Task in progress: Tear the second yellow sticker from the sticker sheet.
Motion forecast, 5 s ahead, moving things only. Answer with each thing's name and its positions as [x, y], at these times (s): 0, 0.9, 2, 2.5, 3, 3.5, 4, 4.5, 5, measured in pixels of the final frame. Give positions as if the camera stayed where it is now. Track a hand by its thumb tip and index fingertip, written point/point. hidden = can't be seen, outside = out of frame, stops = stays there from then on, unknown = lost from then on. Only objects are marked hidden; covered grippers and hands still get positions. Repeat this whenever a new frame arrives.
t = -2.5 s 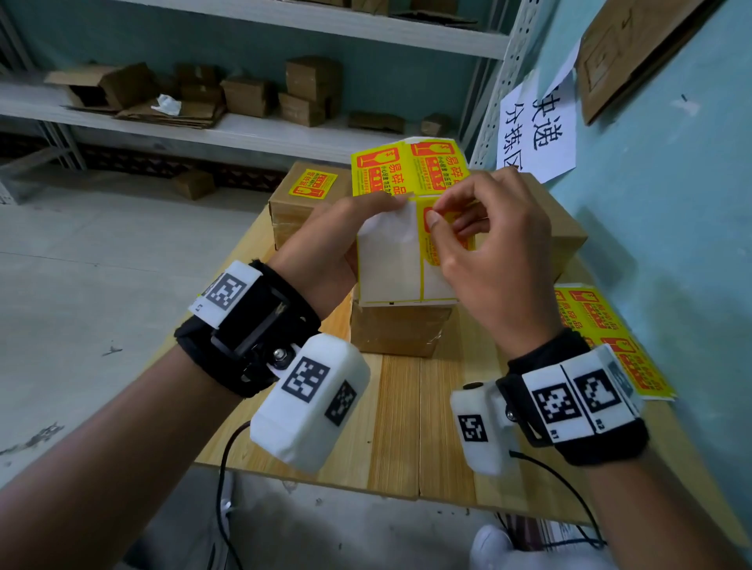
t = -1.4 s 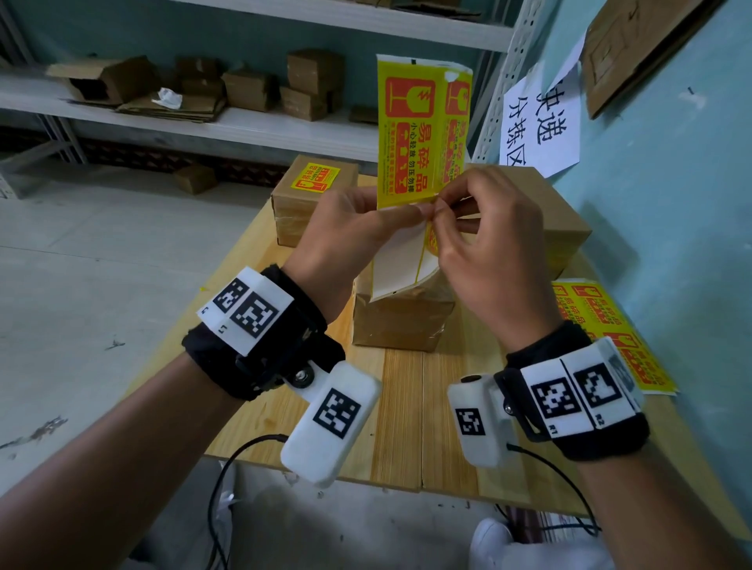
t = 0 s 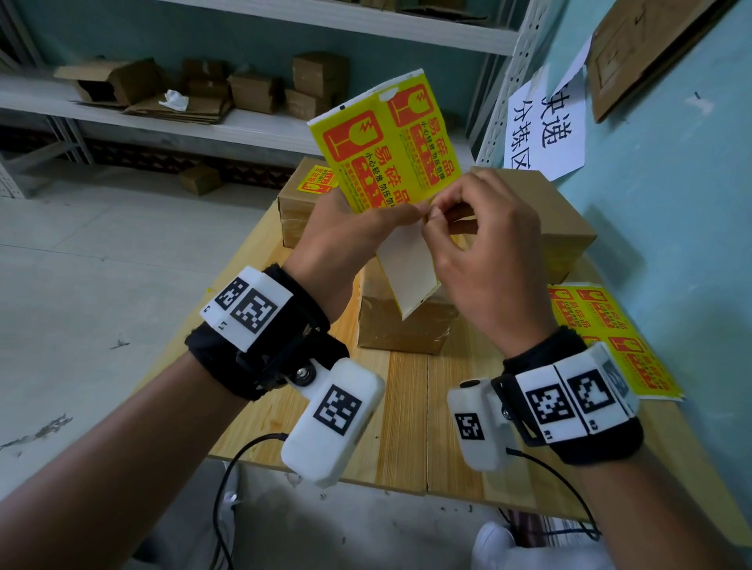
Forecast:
partly used yellow sticker sheet: [397, 188] [393, 176] [384, 171] [373, 163] [363, 159] [353, 148] [346, 137] [334, 130] [316, 120]
yellow fragile sticker: [428, 217] [442, 198] [440, 195] [440, 192] [439, 191] [437, 187] [435, 185] stops
left hand: [427, 210]/[422, 185] [421, 199]/[419, 171] [411, 192]/[406, 169] [403, 186]/[397, 162] [401, 174]/[391, 158] [384, 168]/[382, 148] [374, 162]/[370, 138] [364, 158]/[359, 134] [348, 146]/[341, 123]
right hand: [437, 208]/[437, 214] [447, 201]/[441, 211] [449, 198]/[444, 208] [447, 197]/[445, 210] [448, 199]/[444, 211] [449, 200]/[445, 214] [452, 202]/[446, 214] stops

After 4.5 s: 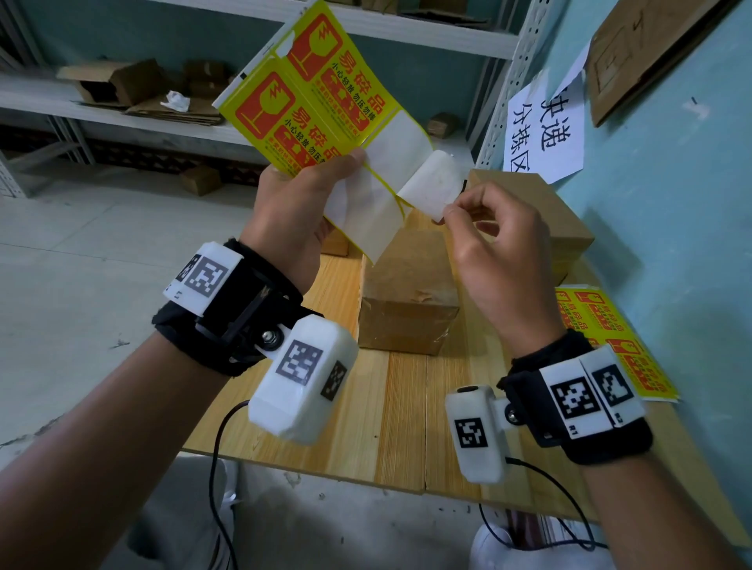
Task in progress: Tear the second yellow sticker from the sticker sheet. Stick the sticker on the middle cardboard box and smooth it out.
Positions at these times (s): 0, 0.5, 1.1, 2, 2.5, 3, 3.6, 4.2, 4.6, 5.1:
partly used yellow sticker sheet: [336, 135] [318, 126] [292, 158] [304, 287] stops
yellow fragile sticker: [432, 185] [432, 183] [463, 175] [444, 177] [442, 188] [486, 200] [472, 211] [433, 288] [430, 290] [425, 285]
small taped cardboard box: [408, 293] [408, 293] [408, 293] [408, 293] [408, 293] [453, 303] [454, 319] [444, 323] stops
left hand: [364, 161]/[359, 137] [349, 149]/[342, 127] [301, 177]/[305, 154] [295, 258]/[275, 215] [435, 280]/[412, 247] [478, 343]/[430, 295] [408, 340]/[458, 307] [453, 280]/[416, 270] [464, 311]/[422, 270] [451, 302]/[420, 267]
right hand: [451, 206]/[446, 217] [455, 207]/[450, 217] [464, 205]/[462, 214] [446, 207]/[446, 215] [450, 213]/[447, 219] [497, 210]/[492, 219] [503, 200]/[491, 210] [467, 246]/[459, 242] [417, 263]/[434, 252] [412, 266]/[435, 250]

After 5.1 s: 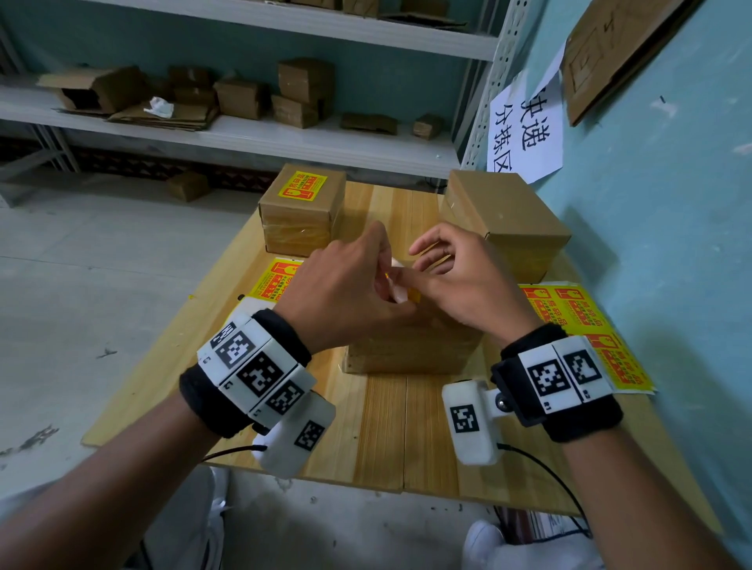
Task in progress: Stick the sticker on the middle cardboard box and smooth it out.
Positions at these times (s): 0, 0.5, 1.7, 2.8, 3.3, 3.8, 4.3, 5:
yellow fragile sticker: [399, 286] [403, 280] [404, 247] [407, 275] [414, 283] [413, 285] [412, 289] [409, 290]
left hand: [423, 302]/[392, 268] [407, 276]/[385, 250] [373, 234]/[382, 227] [406, 267]/[390, 254] [414, 265]/[403, 257] [409, 261]/[406, 257] [408, 266]/[405, 261] [403, 271]/[399, 266]
right hand: [386, 268]/[410, 251] [426, 259]/[422, 250] [433, 258]/[426, 250] [427, 266]/[441, 260] [422, 264]/[437, 259] [418, 261]/[435, 259] [416, 264]/[435, 263] [422, 273]/[433, 267]

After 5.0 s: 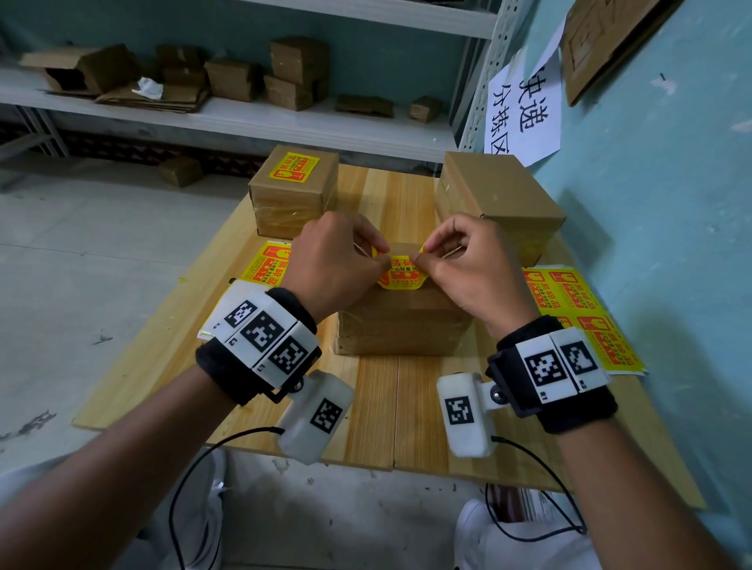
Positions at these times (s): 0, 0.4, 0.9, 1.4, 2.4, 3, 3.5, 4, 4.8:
left hand: [394, 252]/[390, 247] [387, 260]/[382, 253] [389, 266]/[380, 249] [395, 269]/[373, 226] [389, 246]/[371, 229] [372, 237]/[372, 231] [352, 235]/[369, 227] [398, 263]/[369, 229] [381, 270]/[368, 225]
right hand: [413, 254]/[425, 248] [414, 258]/[426, 252] [415, 263]/[433, 256] [408, 262]/[439, 224] [407, 250]/[434, 228] [421, 249]/[441, 227] [441, 253]/[449, 226] [394, 264]/[431, 231] [417, 273]/[439, 235]

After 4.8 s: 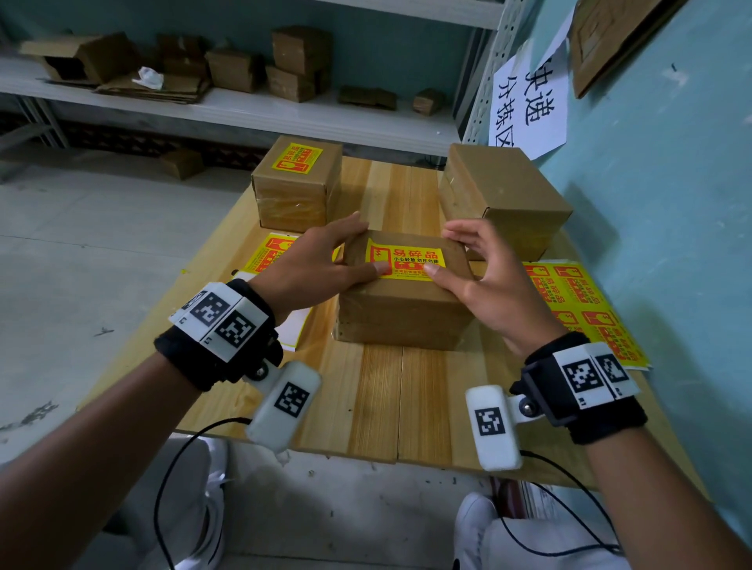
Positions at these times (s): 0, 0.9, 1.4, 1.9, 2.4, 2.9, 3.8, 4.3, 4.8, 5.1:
left hand: [386, 262]/[372, 216] [390, 239]/[372, 221] [366, 228]/[372, 222] [378, 241]/[374, 224] [390, 261]/[371, 220] [388, 243]/[373, 222] [394, 255]/[372, 220] [388, 263]/[372, 219] [381, 235]/[373, 223] [361, 229]/[365, 223]
right hand: [422, 265]/[444, 227] [412, 250]/[440, 227] [444, 241]/[445, 228] [439, 250]/[446, 230] [429, 263]/[442, 234] [430, 245]/[445, 228] [422, 260]/[441, 227] [427, 268]/[443, 229] [431, 245]/[446, 227] [464, 236]/[465, 220]

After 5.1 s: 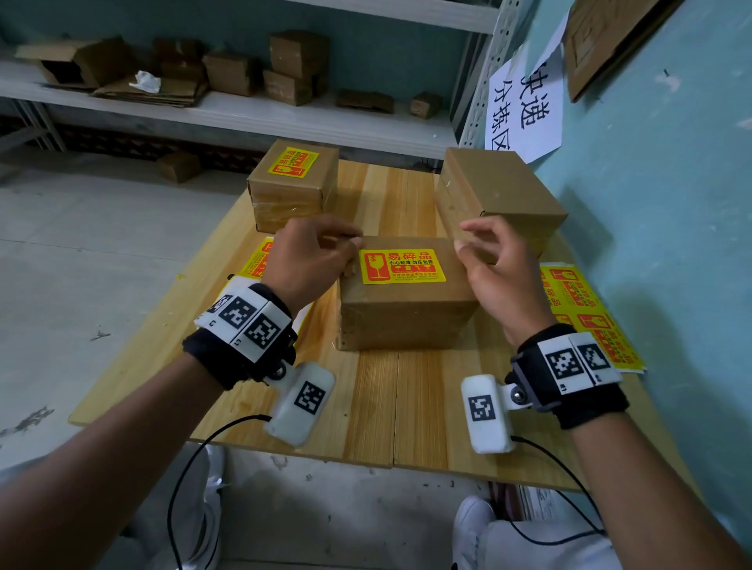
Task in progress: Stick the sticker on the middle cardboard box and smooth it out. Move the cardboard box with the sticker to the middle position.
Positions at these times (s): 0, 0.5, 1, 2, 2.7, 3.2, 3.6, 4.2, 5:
yellow fragile sticker: [402, 266] [387, 235] [397, 221] [398, 169] stops
small taped cardboard box: [405, 294] [383, 261] [393, 247] [400, 190] stops
large plain cardboard box: [501, 202] [501, 202] [501, 202] [501, 202] [501, 202] [514, 214] [512, 218] [501, 152] [459, 271]
left hand: [357, 234]/[361, 228] [352, 231]/[347, 219] [368, 224]/[360, 214] [393, 208]/[392, 191] [464, 228]/[464, 213] [476, 230]/[465, 218] [478, 232]/[471, 222] [484, 161]/[449, 143] [375, 204]/[388, 219]
right hand: [459, 240]/[460, 224] [419, 256]/[430, 282] [425, 239]/[429, 271] [408, 215]/[417, 204] [565, 204]/[580, 200] [562, 213]/[553, 227] [558, 211]/[561, 221] [542, 182]/[540, 174] [523, 215]/[520, 219]

